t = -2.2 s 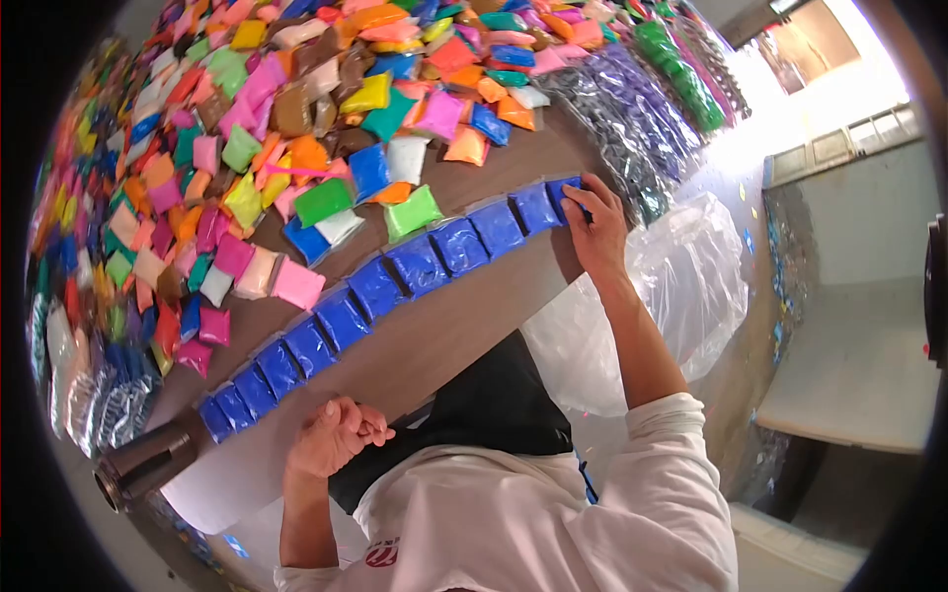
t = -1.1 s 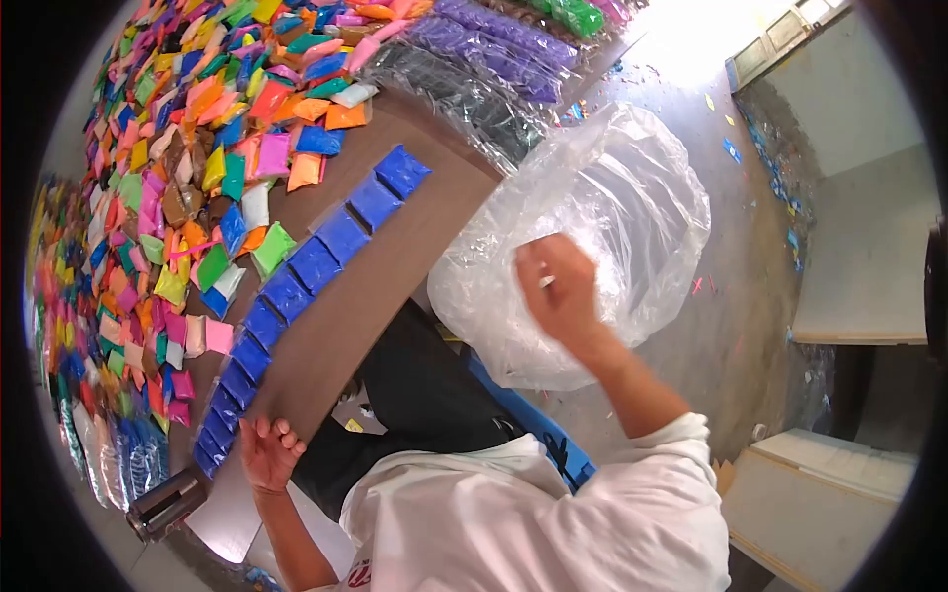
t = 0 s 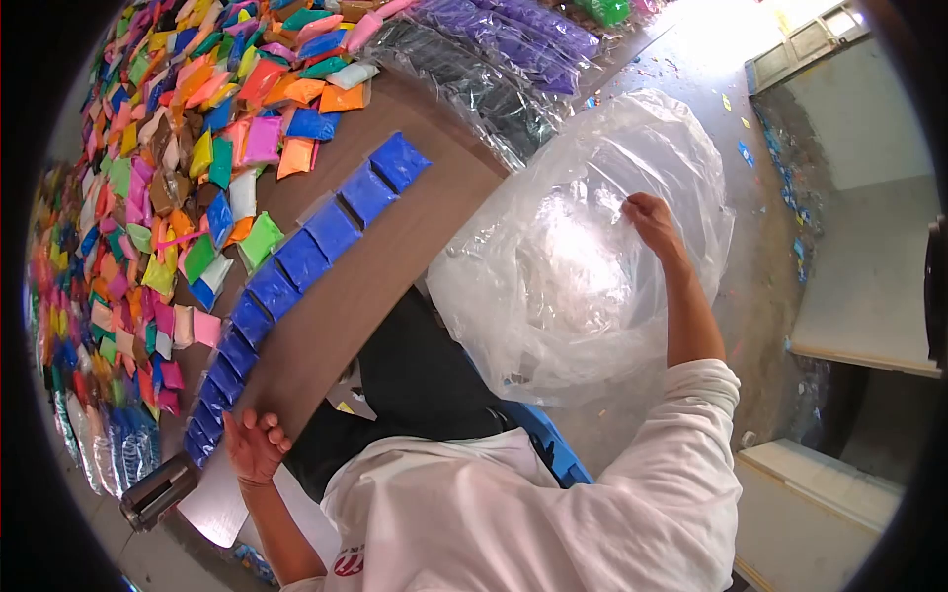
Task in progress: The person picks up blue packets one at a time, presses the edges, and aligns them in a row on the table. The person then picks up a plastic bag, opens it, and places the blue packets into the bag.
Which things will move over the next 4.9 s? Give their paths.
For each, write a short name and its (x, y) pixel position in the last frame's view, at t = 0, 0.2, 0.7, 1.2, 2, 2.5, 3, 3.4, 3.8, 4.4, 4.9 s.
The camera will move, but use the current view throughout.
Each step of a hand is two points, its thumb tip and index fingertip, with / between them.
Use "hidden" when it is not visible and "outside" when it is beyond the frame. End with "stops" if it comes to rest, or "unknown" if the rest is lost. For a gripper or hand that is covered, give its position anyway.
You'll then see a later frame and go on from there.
clear plastic bag: hidden hidden (606, 264) (571, 314) (523, 291) (387, 317) (279, 405) (282, 429) (256, 409) (250, 416) (252, 428)
left hand: (223, 414)/(249, 423) (224, 413)/(249, 423) (229, 420)/(250, 430) (502, 382)/(494, 384) (435, 327)/(449, 361) (263, 395)/(286, 422) (239, 427)/(251, 439) (223, 439)/(246, 456) (217, 451)/(248, 443) (222, 456)/(231, 439) (236, 448)/(252, 440)
right hand: (625, 205)/(628, 210) (635, 206)/(635, 219) (636, 227)/(636, 244) (623, 256)/(622, 252) (631, 204)/(641, 226) (617, 180)/(622, 197) (345, 295)/(356, 292) (287, 317)/(312, 312) (271, 309)/(288, 313) (253, 318)/(265, 325) (221, 358)/(240, 351)

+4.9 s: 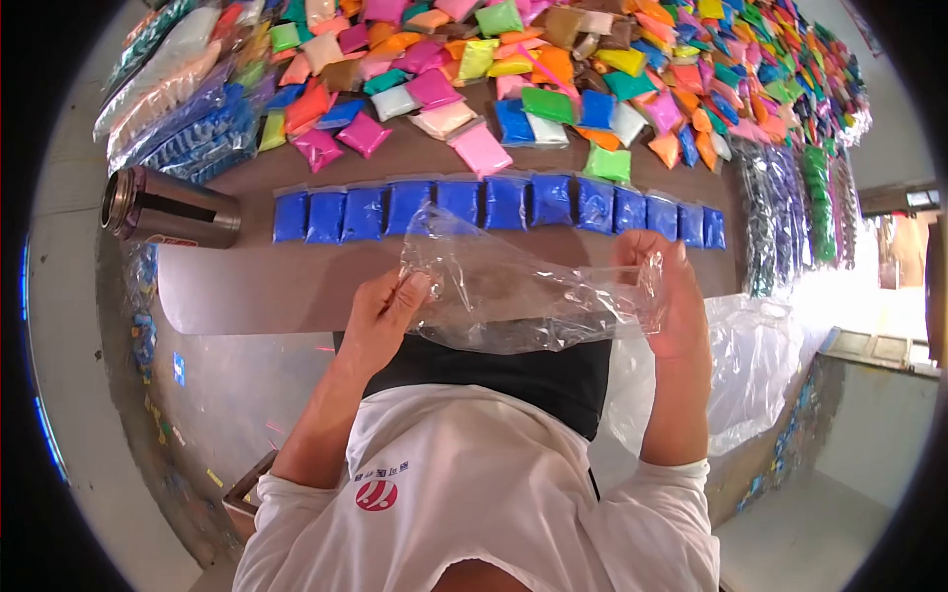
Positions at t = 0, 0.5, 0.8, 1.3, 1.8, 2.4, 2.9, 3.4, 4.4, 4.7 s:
clear plastic bag: (526, 292) (534, 293) (528, 305) (524, 309) (520, 301) (773, 258) (507, 229) (488, 233) (516, 273) (542, 302)
left hand: (421, 280)/(432, 286) (390, 261)/(401, 294) (387, 261)/(393, 297) (388, 266)/(397, 305) (382, 262)/(394, 307) (378, 267)/(407, 309) (445, 320)/(428, 309) (444, 339)/(435, 287) (415, 296)/(432, 287) (438, 306)/(447, 295)
right hand: (671, 246)/(628, 241) (666, 279)/(662, 267) (669, 325)/(655, 294) (664, 289)/(656, 276) (697, 290)/(662, 308) (753, 388)/(738, 357) (463, 315)/(481, 254) (409, 326)/(465, 248) (582, 303)/(595, 274) (662, 308)/(661, 271)

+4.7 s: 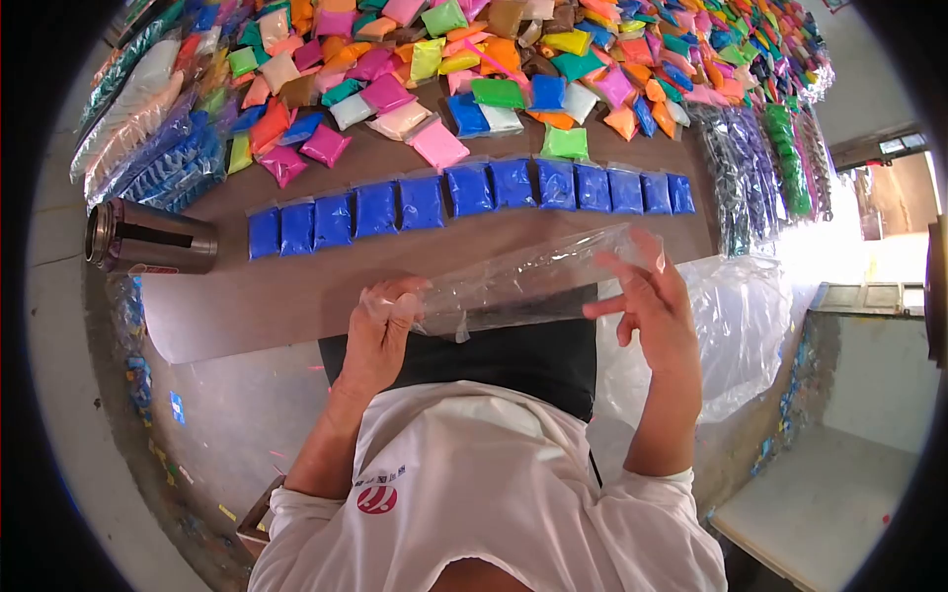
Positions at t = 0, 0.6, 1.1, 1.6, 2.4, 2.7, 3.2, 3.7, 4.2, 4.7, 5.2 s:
clear plastic bag: (511, 281) (491, 285) (495, 281) (469, 305) (464, 302) (464, 299) (455, 295) (451, 289) (460, 284) (461, 285) (480, 286)
left hand: (411, 298)/(419, 287) (395, 290)/(408, 311) (391, 290)/(401, 311) (394, 290)/(405, 310) (367, 282)/(388, 292) (381, 274)/(401, 287) (367, 264)/(388, 287) (364, 274)/(388, 288) (367, 278)/(372, 272) (371, 271)/(378, 269) (374, 272)/(381, 270)
right hand: (632, 271)/(627, 236) (626, 255)/(646, 229) (622, 268)/(639, 255) (471, 368)/(464, 335) (534, 355)/(534, 322) (504, 364)/(504, 326) (436, 361)/(428, 342) (426, 355)/(426, 333) (404, 345)/(384, 313) (535, 334)/(539, 282) (707, 210)/(705, 199)

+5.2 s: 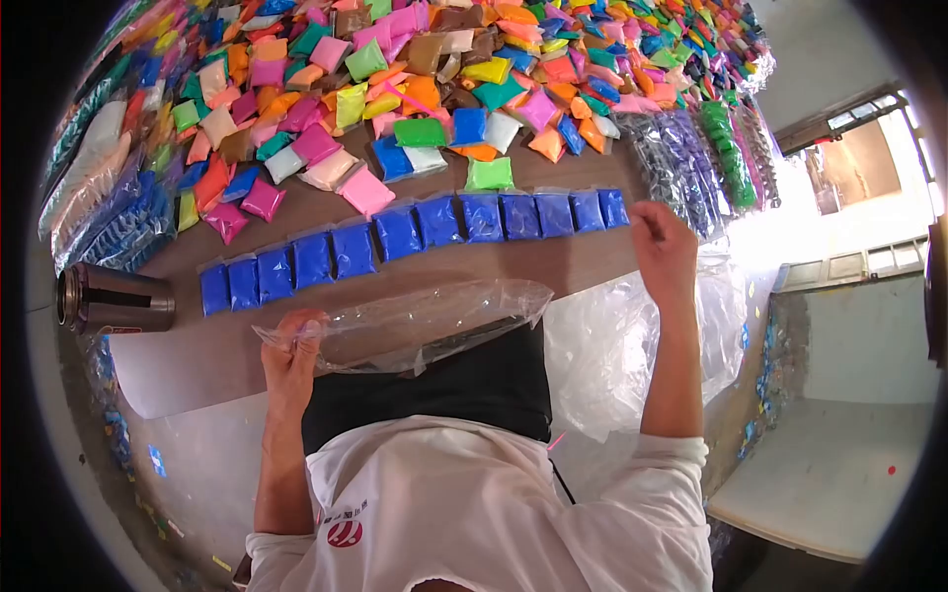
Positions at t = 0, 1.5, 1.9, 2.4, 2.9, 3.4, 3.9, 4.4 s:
clear plastic bag: (415, 326) (416, 323) (410, 322) (409, 320) (397, 304) (396, 290) (390, 296) (387, 309)
blue packet: (613, 209) (606, 209) (598, 209) (591, 211) (545, 393) (342, 329) (359, 328) (351, 347)
blue packet: (587, 212) (587, 212) (587, 212) (582, 220) (507, 400) (323, 343) (347, 346) (346, 357)
right hand: (634, 224)/(632, 213) (614, 200)/(609, 205) (597, 199)/(595, 205) (585, 203)/(601, 210) (549, 393)/(527, 340) (336, 336)/(369, 302) (353, 334)/(388, 308) (350, 356)/(364, 316)

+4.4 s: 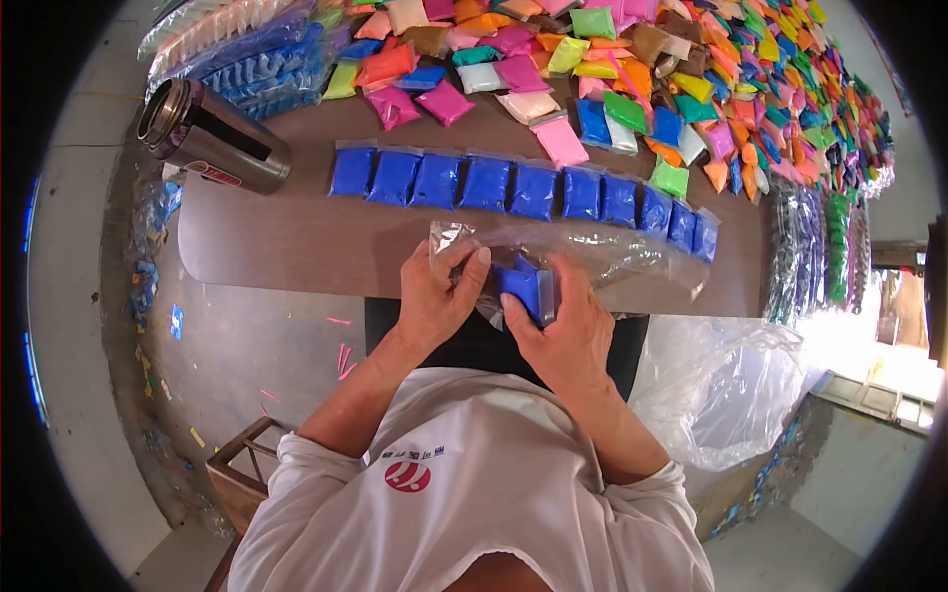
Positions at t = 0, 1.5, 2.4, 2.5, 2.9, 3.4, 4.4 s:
clear plastic bag: (570, 263) (547, 286) (559, 305) (560, 305) (558, 304) (556, 303) (549, 298)
blue packet: (521, 287) (459, 278) stops
blue packet: (518, 296) (476, 286) (492, 290) stops
blue packet: (705, 237) (705, 237) (707, 236) (709, 236) (716, 239) (683, 235) (675, 407)
blue packet: (681, 226) (681, 226) (681, 226) (681, 226) (681, 226) (681, 226) (671, 425)
right hand: (513, 296)/(551, 262) (467, 315)/(480, 270) (703, 251)/(713, 218) (707, 253)/(718, 218) (718, 238)/(721, 222) (689, 233)/(698, 212) (662, 440)/(682, 375)

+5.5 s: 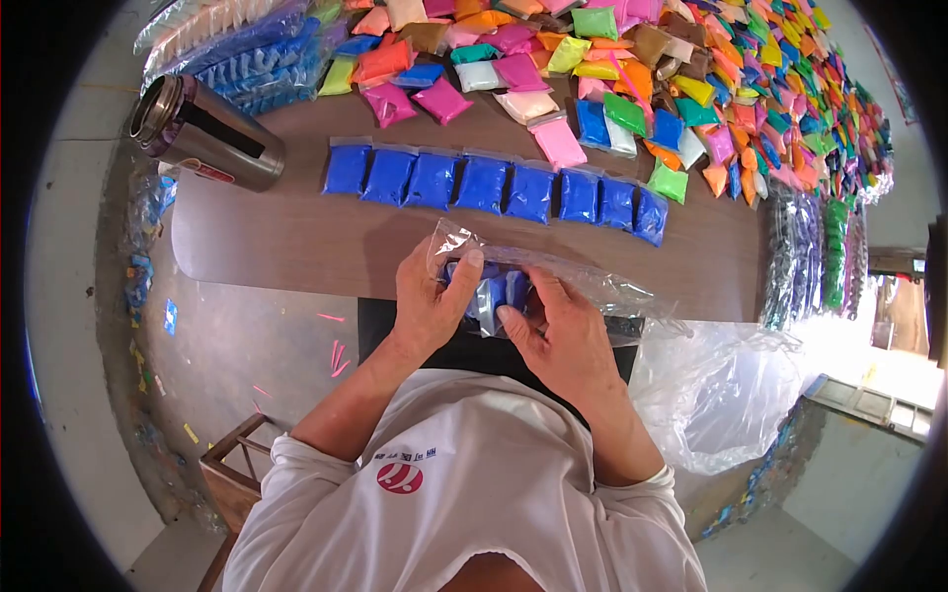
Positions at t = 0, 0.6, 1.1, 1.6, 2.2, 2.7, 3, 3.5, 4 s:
blue packet: (650, 216) (650, 216) (650, 216) (651, 220) (623, 209) (719, 265) (597, 330) (564, 309) (552, 306)
blue packet: (616, 204) (616, 204) (616, 204) (616, 204) (616, 204) (697, 276) (571, 326) (544, 304) (532, 306)
right hand: (505, 316)/(528, 264) (497, 326)/(534, 268) (701, 241)/(700, 221) (656, 228)/(666, 198) (620, 223)/(634, 175) (707, 272)/(738, 233) (574, 340)/(616, 299) (538, 322)/(574, 272) (557, 325)/(571, 306)

